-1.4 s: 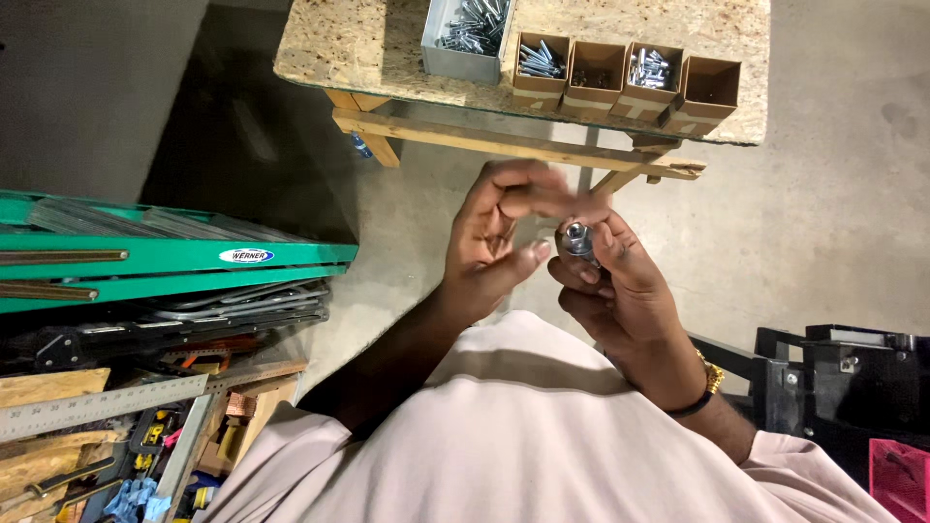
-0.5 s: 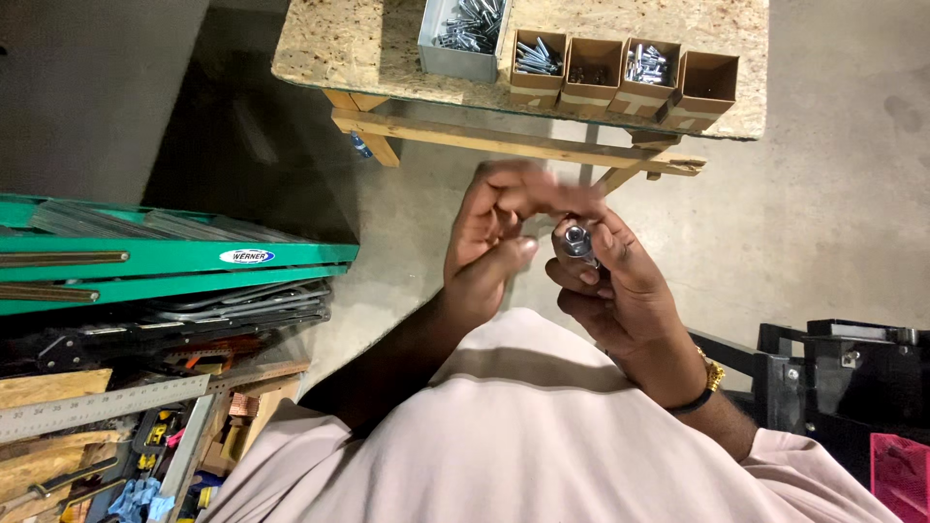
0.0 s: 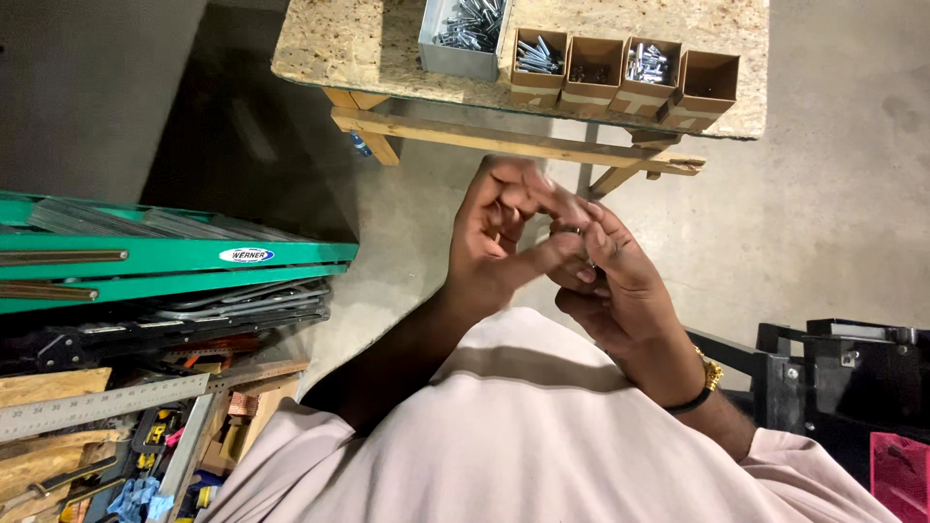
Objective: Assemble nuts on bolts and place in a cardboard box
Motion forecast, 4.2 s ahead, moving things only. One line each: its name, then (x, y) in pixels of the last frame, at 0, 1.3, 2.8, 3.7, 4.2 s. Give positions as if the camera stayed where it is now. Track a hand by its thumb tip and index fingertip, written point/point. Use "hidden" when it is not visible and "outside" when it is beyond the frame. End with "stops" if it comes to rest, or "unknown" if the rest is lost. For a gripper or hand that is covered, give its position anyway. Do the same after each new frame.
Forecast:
steel bolt with sleeve, washer and nut: (580, 237) (551, 240) (557, 196) (598, 138) (487, 58)
left hand: (581, 246)/(551, 185) (546, 232)/(527, 197) (537, 210)/(545, 191) (589, 145)/(583, 119) (470, 55)/(472, 52)
right hand: (592, 227)/(575, 219) (567, 226)/(557, 241) (569, 198)/(571, 192) (620, 131)/(616, 135) (591, 121)/(589, 108)

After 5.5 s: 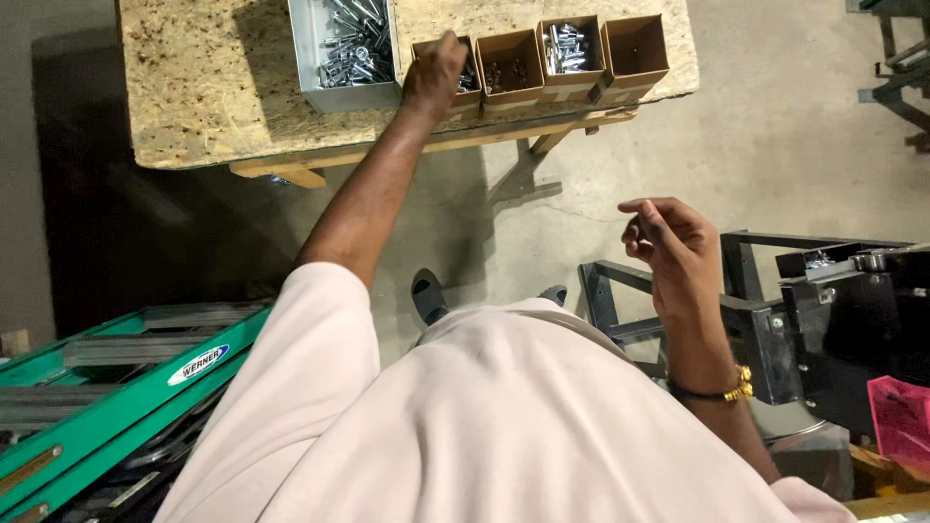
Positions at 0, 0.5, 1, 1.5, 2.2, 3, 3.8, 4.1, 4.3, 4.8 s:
steel bolt: hidden (640, 191) (703, 253) (741, 259) (639, 271) (670, 316) (778, 313) (804, 319) (822, 307) (776, 256)
shiny metal sleeve: hidden hidden hidden (582, 34) (610, 251) (669, 313) hidden hidden hidden hidden
left hand: (457, 61)/(457, 61) (638, 249)/(638, 247) (558, 50)/(558, 53) (573, 39)/(571, 30) (583, 272)/(566, 238) (680, 319)/(692, 306) (596, 62)/(605, 62) (589, 69)/(595, 70) (589, 71)/(598, 66) (801, 241)/(816, 237)
right hand: (642, 204)/(623, 209) (655, 174)/(616, 188) (705, 240)/(680, 250) (745, 267)/(724, 248) (658, 268)/(642, 262) (694, 287)/(635, 274) (790, 321)/(778, 326) (819, 324)/(804, 331) (835, 311)/(817, 323) (795, 257)/(779, 234)

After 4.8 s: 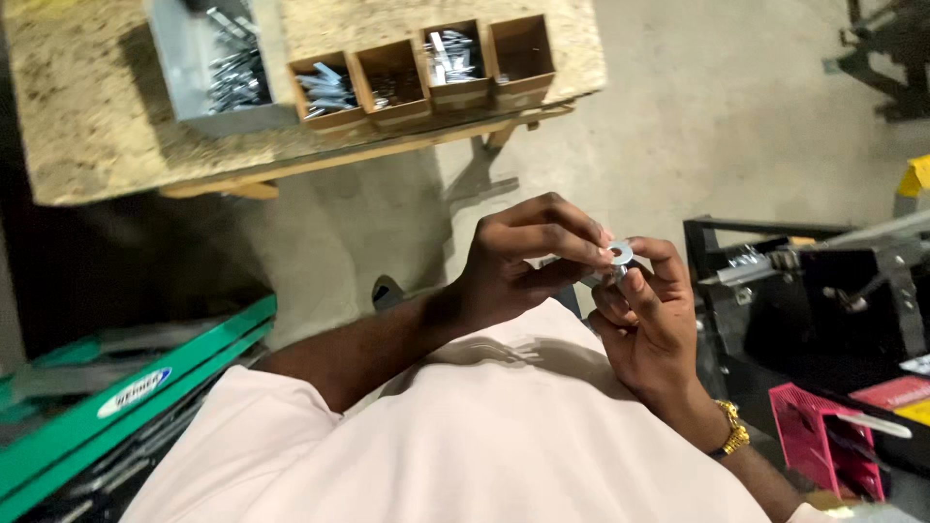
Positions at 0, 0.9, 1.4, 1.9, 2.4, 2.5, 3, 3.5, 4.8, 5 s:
steel bolt: (618, 273) (546, 251) (594, 275) (578, 273) (412, 298) (383, 310) (332, 329) (345, 330) (343, 314) (344, 301)
flat steel washer: (619, 253) (543, 244) (593, 271) (578, 269) (399, 301) (368, 316) (330, 328) (343, 329) (341, 311) (342, 299)
steel hex nut: hidden hidden hidden hidden (325, 327) (307, 345) (238, 374) (236, 385) (340, 313) (304, 316)
left hand: (602, 267)/(610, 264) (430, 124)/(422, 129) (423, 66)/(420, 70) (411, 84)/(410, 76) (342, 344)/(320, 324) (326, 362)/(302, 340) (254, 385)/(223, 375) (244, 388)/(198, 324) (259, 360)/(221, 313) (272, 353)/(219, 298)
right hand: (632, 275)/(623, 248) (549, 244)/(538, 234) (594, 277)/(587, 261) (581, 275)/(572, 257) (392, 317)/(386, 286) (362, 335)/(356, 300) (324, 341)/(321, 323) (350, 330)/(345, 313) (346, 311)/(341, 306) (345, 304)/(340, 302)

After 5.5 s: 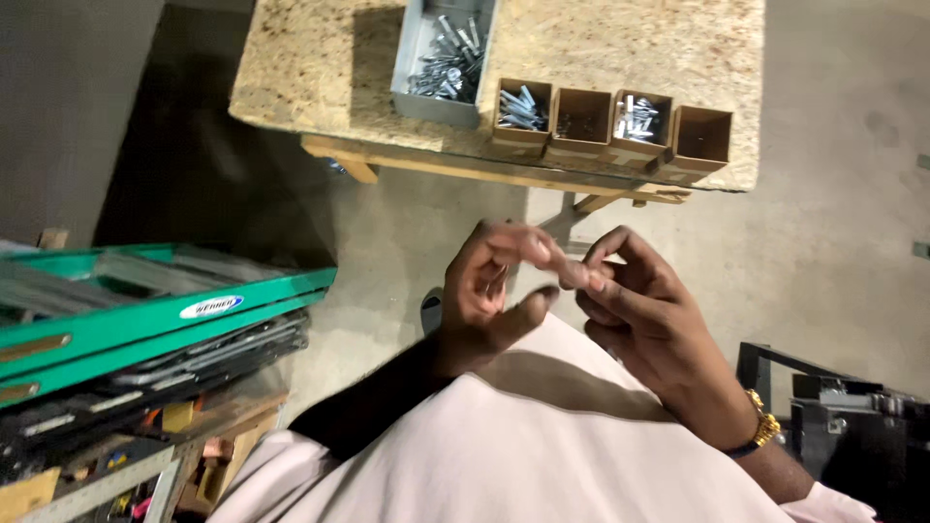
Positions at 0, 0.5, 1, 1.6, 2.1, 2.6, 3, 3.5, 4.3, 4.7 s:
steel bolt: (591, 286) (603, 285) (620, 291) (604, 282) (598, 281) (594, 275) (559, 240) (526, 206) hidden hidden
left hand: (569, 296)/(554, 253) (602, 288)/(562, 255) (614, 299)/(586, 260) (601, 299)/(564, 242) (589, 289)/(572, 243) (576, 272)/(565, 229) (577, 285)/(578, 231) (514, 212)/(516, 199) (509, 103)/(513, 111) (538, 132)/(535, 122)
right hand: (589, 277)/(587, 260) (616, 290)/(611, 291) (637, 284)/(633, 293) (621, 280)/(610, 286) (614, 278)/(612, 283) (615, 267)/(612, 276) (605, 275)/(601, 287) (587, 240)/(575, 217) (648, 337)/(619, 312) (620, 307)/(607, 277)

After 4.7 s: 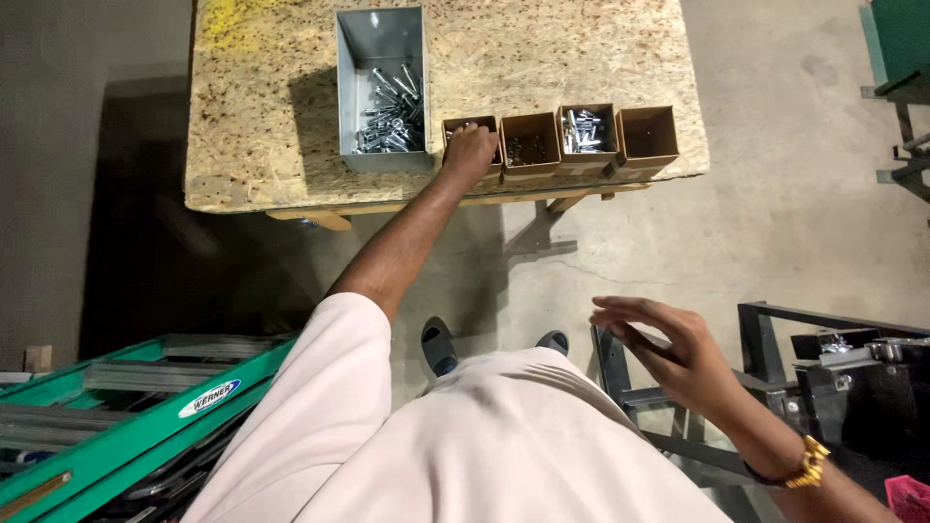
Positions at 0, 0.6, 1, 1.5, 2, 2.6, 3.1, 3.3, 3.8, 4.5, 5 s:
steel bolt: hidden hidden hidden (739, 266) (776, 298) (756, 288) (741, 318) (757, 303) (829, 374) (854, 379) (803, 329)
shiny metal sleeve: hidden hidden hidden hidden hidden (718, 252) (736, 309) hidden hidden hidden hidden
left hand: (496, 154)/(491, 146) (488, 109)/(482, 114) (632, 268)/(636, 249) (596, 157)/(589, 156) (583, 129)/(579, 132) (729, 269)/(729, 243) (773, 337)/(771, 313) (773, 302)/(803, 244) (616, 136)/(623, 140) (604, 145)/(606, 146) (773, 199)/(766, 201)
right hand: (611, 331)/(591, 305) (611, 287)/(594, 275) (678, 233)/(625, 241) (740, 280)/(696, 274) (775, 314)/(738, 301) (776, 295)/(749, 283) (792, 299)/(709, 281) (769, 309)/(741, 313) (841, 380)/(833, 362) (865, 389)/(857, 370) (810, 329)/(801, 315)

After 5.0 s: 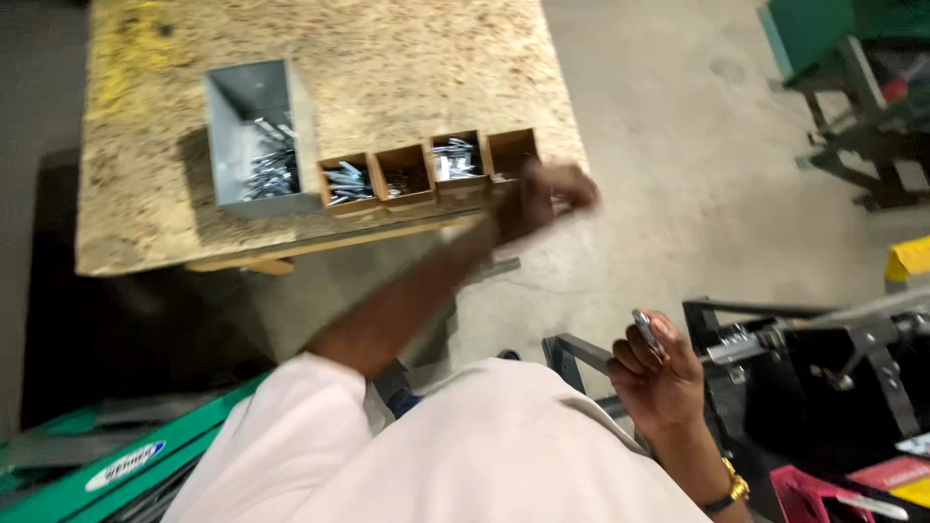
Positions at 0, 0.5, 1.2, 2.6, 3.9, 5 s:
steel bolt: (645, 328) (501, 312) (475, 326) (577, 338) (396, 363) (382, 370)
flat steel washer: hidden (468, 314) (452, 318) (576, 335) hidden (381, 368)
steel hex nut: hidden hidden hidden hidden (297, 397) (379, 369)
left hand: (598, 206)/(593, 208) (470, 329)/(463, 321) (427, 357)/(429, 343) (456, 191)/(447, 187) (318, 413)/(288, 394) (325, 420)/(279, 363)
right hand: (652, 327)/(640, 315) (506, 305)/(494, 311) (488, 304)/(472, 336) (583, 341)/(568, 325) (376, 375)/(370, 368) (392, 373)/(374, 367)

